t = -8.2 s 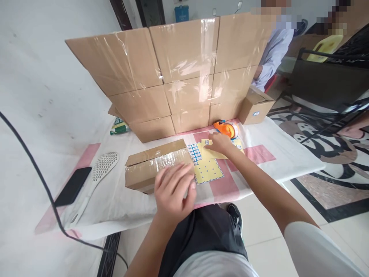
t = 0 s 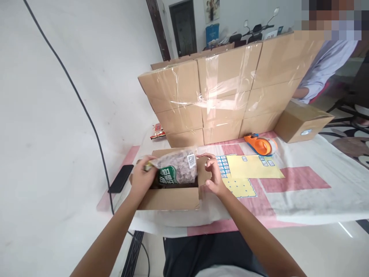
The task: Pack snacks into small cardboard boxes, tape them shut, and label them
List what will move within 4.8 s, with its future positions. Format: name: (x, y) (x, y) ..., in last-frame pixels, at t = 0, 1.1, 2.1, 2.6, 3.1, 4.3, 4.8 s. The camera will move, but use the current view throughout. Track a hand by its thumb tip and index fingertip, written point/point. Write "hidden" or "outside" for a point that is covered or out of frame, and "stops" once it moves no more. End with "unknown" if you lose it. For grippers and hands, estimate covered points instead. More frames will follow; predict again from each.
small cardboard box: (171, 185) (171, 186) (181, 179) (186, 179) (192, 185) (185, 186) (185, 186)
green and clear snack bag: (174, 168) (170, 178) hidden hidden hidden hidden hidden
orange tape dispenser: (259, 145) (259, 145) (259, 145) (259, 145) (259, 163) (283, 202) (271, 202)
left hand: (153, 167)/(153, 168) (122, 228)/(150, 185) (162, 174)/(161, 167) (196, 195)/(189, 175) (196, 176)/(195, 175) (231, 215)/(228, 210) (250, 228)/(235, 218)
right hand: (205, 181)/(206, 167) (205, 209)/(186, 178) (201, 186)/(206, 149) (254, 165)/(256, 155) (279, 165)/(277, 155) (317, 214)/(294, 191) (292, 202)/(282, 195)

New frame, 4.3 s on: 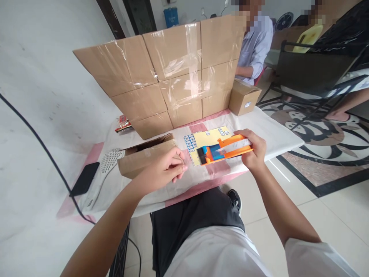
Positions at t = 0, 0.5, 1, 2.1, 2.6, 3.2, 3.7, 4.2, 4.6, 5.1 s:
orange tape dispenser: (225, 149) (224, 157) (212, 120) stops
small blue and white label: hidden hidden hidden hidden hidden hidden (223, 133) (242, 128) (213, 148) (203, 165)
left hand: (187, 166)/(185, 164) (203, 173)/(195, 172) (190, 172)/(187, 166) (140, 153)/(143, 145) (141, 156)/(144, 146) (154, 160)/(154, 148) (220, 156)/(219, 145) (221, 154)/(221, 145) (212, 146)/(214, 153) (201, 161)/(204, 163)
right hand: (239, 146)/(229, 137) (233, 149)/(228, 148) (217, 119)/(219, 113) (148, 142)/(151, 146) (151, 134)/(146, 123) (206, 148)/(202, 148) (226, 136)/(223, 132) (236, 125)/(235, 129) (218, 152)/(212, 153) (201, 160)/(202, 167)

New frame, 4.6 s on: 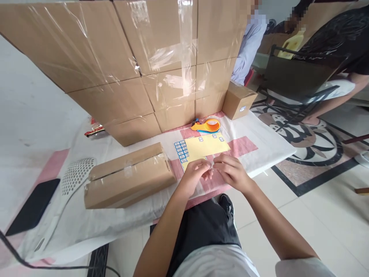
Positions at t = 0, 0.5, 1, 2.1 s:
small cardboard box: (130, 178) (130, 178) (130, 178) (137, 173)
small blue and white label: (212, 164) (200, 188) (199, 185) (171, 163)
left hand: (210, 161)/(212, 169) (198, 182)/(202, 184) (196, 187)/(198, 191) (118, 180)/(118, 165)
right hand: (217, 168)/(211, 171) (198, 183)/(199, 190) (199, 187)/(198, 189) (171, 161)/(171, 165)

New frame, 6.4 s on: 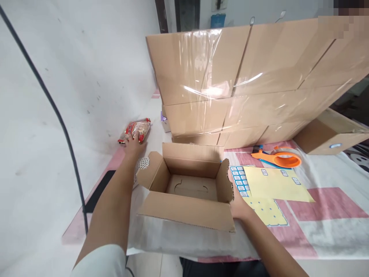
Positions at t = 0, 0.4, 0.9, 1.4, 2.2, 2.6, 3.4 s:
small cardboard box: (188, 187) (190, 190) (184, 221) (187, 212) (189, 216) (199, 216) (207, 200)
red and white snack bag: (135, 131) (104, 93) (183, 212) (223, 251) outside outside hidden
left hand: (148, 142)/(138, 131) (124, 143)/(128, 145) (140, 199)/(135, 183) (168, 207)/(168, 197) (115, 245)/(139, 187) (165, 221)/(134, 187) (234, 211)/(213, 183)
right hand: (207, 212)/(221, 161) (212, 215)/(226, 166) (215, 231)/(223, 178) (213, 240)/(225, 176) (219, 237)/(217, 204) (230, 206)/(228, 167) (294, 160)/(292, 152)

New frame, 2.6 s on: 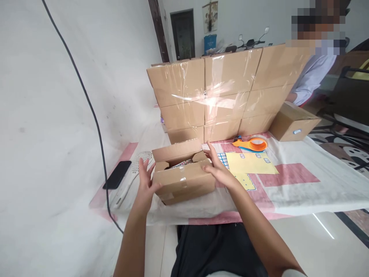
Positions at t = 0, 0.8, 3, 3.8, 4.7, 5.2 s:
small cardboard box: (182, 174) (188, 164) (187, 167) (187, 167) (189, 166) (188, 163)
orange tape dispenser: (251, 145) (249, 143) hidden (246, 139) stops
left hand: (160, 177)/(140, 157) (205, 169)/(194, 156) (246, 191)/(239, 189) (228, 189)/(222, 188) (180, 163)/(177, 151) (185, 168)/(186, 159)
right hand: (202, 166)/(203, 144) (260, 141)/(260, 136) unknown

